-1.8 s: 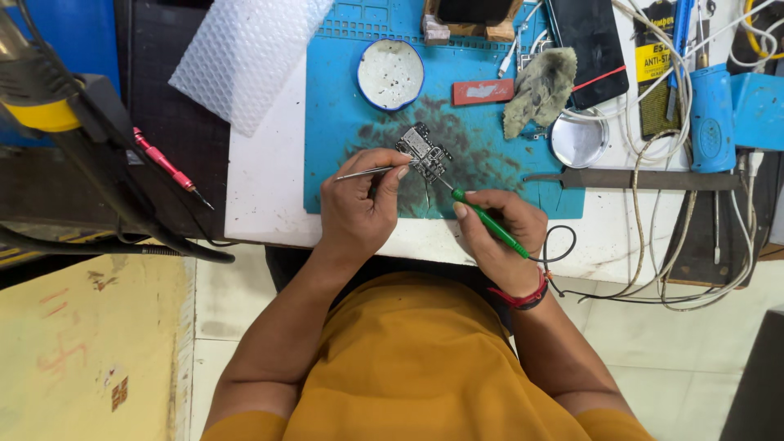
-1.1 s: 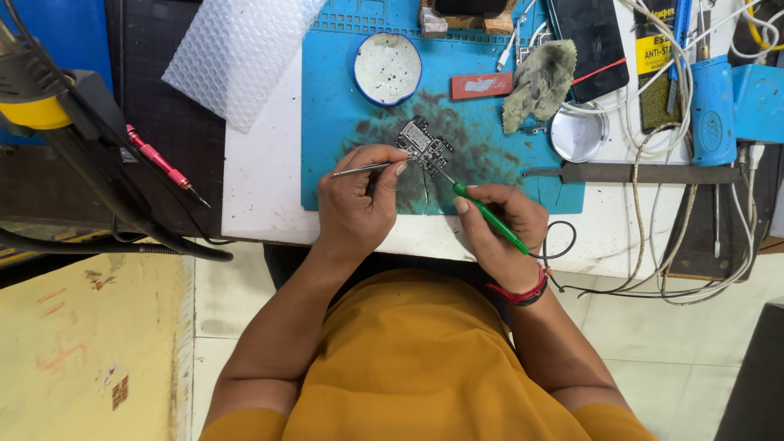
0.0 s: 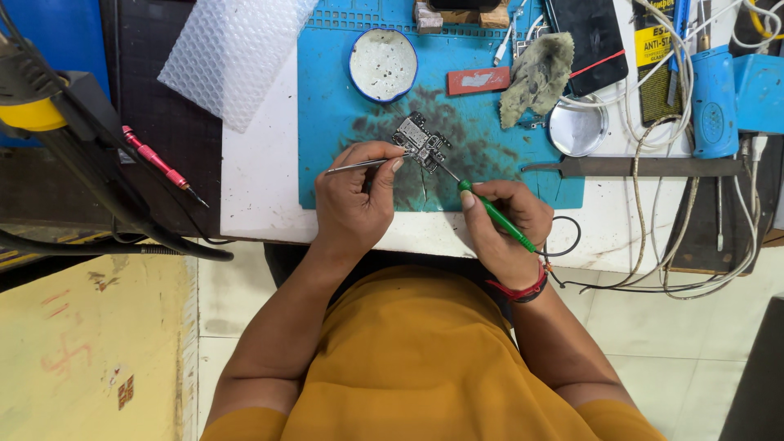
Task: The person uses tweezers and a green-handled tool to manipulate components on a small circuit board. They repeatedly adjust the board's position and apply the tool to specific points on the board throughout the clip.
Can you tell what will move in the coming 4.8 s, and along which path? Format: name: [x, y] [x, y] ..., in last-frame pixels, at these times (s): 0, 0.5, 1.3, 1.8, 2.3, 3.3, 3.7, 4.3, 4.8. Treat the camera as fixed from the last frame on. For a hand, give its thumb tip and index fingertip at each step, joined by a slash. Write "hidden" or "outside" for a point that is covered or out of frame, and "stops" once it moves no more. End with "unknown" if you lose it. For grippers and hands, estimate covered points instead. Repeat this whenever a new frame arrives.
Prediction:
metal tweezers: [364, 164] [366, 164] [366, 163] [365, 164] [370, 161] [368, 165] [374, 161] [356, 119] [322, 150]
green-handled soldering iron: [492, 212] [492, 210] [490, 211] [492, 213] [508, 221] hidden hidden hidden hidden
dirty grey-green rag: [538, 77] [538, 77] [538, 77] [538, 77] [538, 77] [538, 77] [538, 77] [585, 61] [440, 144]
left hand: [396, 157]/[396, 152] [397, 158]/[397, 152] [397, 158]/[396, 152] [398, 157]/[397, 151] [399, 155]/[398, 147] [397, 157]/[394, 150] [398, 156]/[400, 137] [364, 160]/[354, 120] [408, 162]/[419, 127]
right hand: [468, 197]/[477, 191] [469, 196]/[479, 190] [468, 195]/[477, 187] [468, 196]/[477, 191] [492, 209]/[500, 205] outside outside [581, 89]/[597, 83] [447, 156]/[440, 131]

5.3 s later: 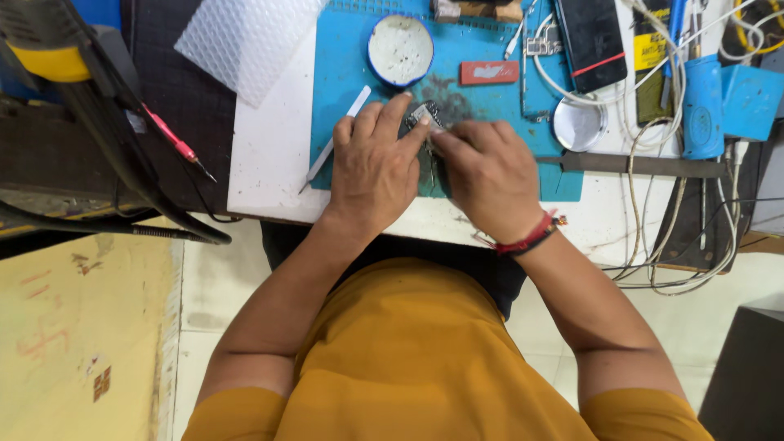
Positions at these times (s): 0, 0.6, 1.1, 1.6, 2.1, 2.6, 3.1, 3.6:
dirty grey-green rag: [441, 145] [432, 162] [430, 158] [434, 158] [440, 145] [452, 144] [455, 143] [474, 200]
left hand: [413, 155]/[426, 120] [412, 153]/[426, 120] [411, 155]/[424, 119] [409, 153]/[423, 119] [409, 154]/[424, 120] [411, 153]/[427, 118] [408, 157]/[424, 119] [421, 179]/[430, 149]
right hand: [449, 157]/[432, 136] [444, 161]/[429, 137] [435, 173]/[428, 141] [436, 176]/[426, 140] [439, 177]/[425, 141] [443, 174]/[427, 138] [447, 174]/[435, 153] [474, 212]/[473, 192]

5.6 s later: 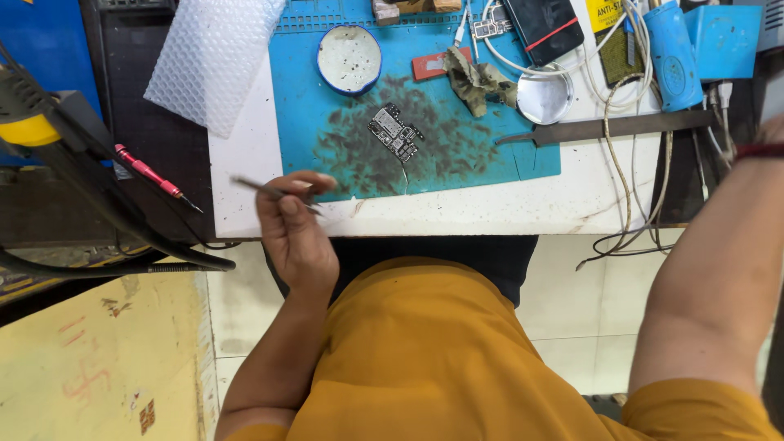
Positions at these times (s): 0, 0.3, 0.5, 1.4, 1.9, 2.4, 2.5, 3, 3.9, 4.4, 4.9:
metal tweezers: [277, 192] [299, 183] [329, 192] [341, 142] [346, 143] stops
green-handled soldering iron: hidden [771, 197] [554, 179] [505, 188] [472, 181] [469, 181] stops
left hand: [291, 197]/[301, 186] [321, 175]/[323, 167] [350, 184]/[349, 165] [374, 137]/[368, 131] stops

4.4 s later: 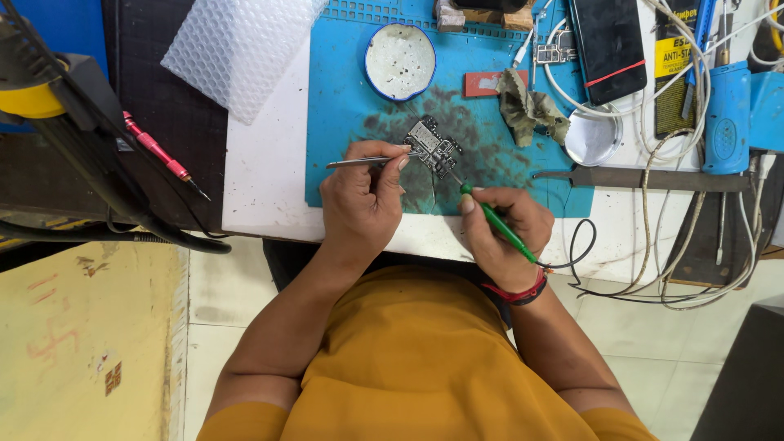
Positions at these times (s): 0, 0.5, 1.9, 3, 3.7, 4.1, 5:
green-handled soldering iron: [490, 214] [489, 219] [520, 216] [502, 206] [497, 207] stops
right hand: [468, 198]/[479, 194] [466, 200]/[475, 197] [493, 195]/[504, 189] [476, 182]/[484, 184] [471, 186]/[480, 187] stops

